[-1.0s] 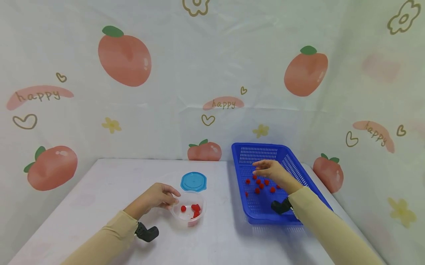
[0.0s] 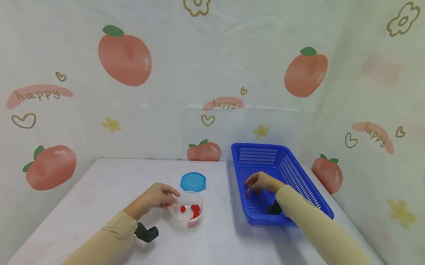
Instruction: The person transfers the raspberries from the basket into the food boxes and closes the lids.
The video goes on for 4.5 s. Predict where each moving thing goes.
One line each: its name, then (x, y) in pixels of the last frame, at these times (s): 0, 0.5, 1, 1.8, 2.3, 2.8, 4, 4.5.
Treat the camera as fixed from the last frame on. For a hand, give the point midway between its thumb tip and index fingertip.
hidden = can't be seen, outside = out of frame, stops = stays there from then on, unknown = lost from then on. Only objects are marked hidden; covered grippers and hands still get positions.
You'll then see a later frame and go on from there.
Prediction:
red raspberry: (247, 195) (247, 195) (246, 194) (247, 187) (248, 163) (244, 156) (198, 198) (198, 205)
right hand: (245, 190) (245, 196) (245, 197) (245, 188) (246, 165) (240, 157) (196, 199) (194, 207)

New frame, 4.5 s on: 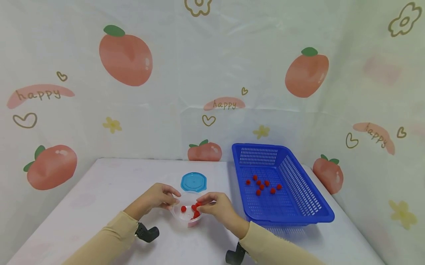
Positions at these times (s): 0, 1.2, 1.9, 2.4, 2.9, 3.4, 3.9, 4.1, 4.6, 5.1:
red raspberry: (199, 205) (181, 216) stops
right hand: (195, 207) (194, 208) (195, 207) (201, 189) (242, 151) (254, 168) (256, 185) (257, 190) (259, 194) (259, 196)

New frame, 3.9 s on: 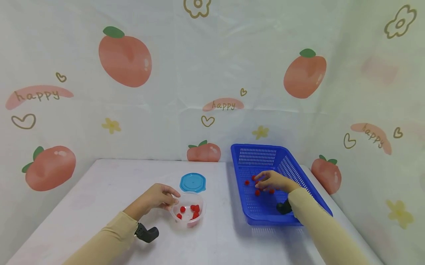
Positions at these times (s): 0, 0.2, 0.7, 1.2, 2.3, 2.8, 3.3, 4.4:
red raspberry: (257, 193) (257, 193) (257, 193) (258, 192) (255, 169) (250, 159) (234, 166) (199, 203)
right hand: (254, 185) (256, 190) (258, 194) (258, 196) (252, 172) (249, 161) (231, 167) (196, 205)

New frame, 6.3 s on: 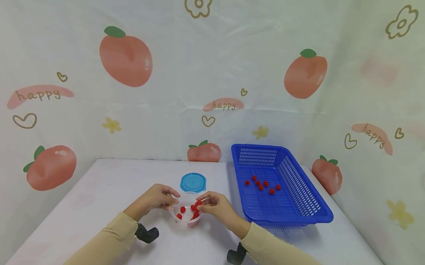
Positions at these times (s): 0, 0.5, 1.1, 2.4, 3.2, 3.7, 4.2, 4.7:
red raspberry: (199, 204) (184, 218) stops
red raspberry: (278, 188) (278, 188) (278, 188) (278, 188) (278, 188) (278, 188) (277, 186) (272, 170)
right hand: (195, 205) (195, 206) (195, 205) (268, 154) (274, 178) (276, 188) (277, 190) (270, 172)

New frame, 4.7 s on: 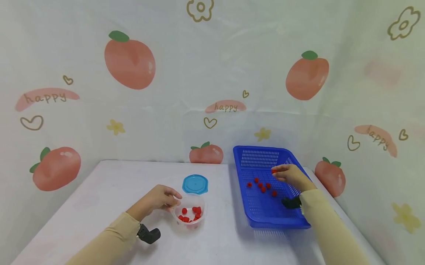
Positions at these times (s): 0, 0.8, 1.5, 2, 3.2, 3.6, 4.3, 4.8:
red raspberry: (274, 172) (258, 161) (217, 187) (204, 203) (201, 207) (200, 208) (190, 221) (190, 221)
right hand: (272, 174) (255, 163) (212, 190) (199, 206) (196, 210) stops

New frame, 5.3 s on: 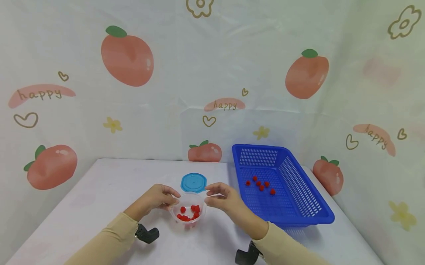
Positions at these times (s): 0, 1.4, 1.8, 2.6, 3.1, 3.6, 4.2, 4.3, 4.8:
red raspberry: (273, 192) (273, 192) (273, 192) (273, 192) (273, 191) (272, 186) (278, 163) (278, 161) (279, 153)
right hand: (203, 195) (273, 171) (273, 185) (271, 192) (273, 195) (273, 189) (275, 165) (275, 163) (277, 154)

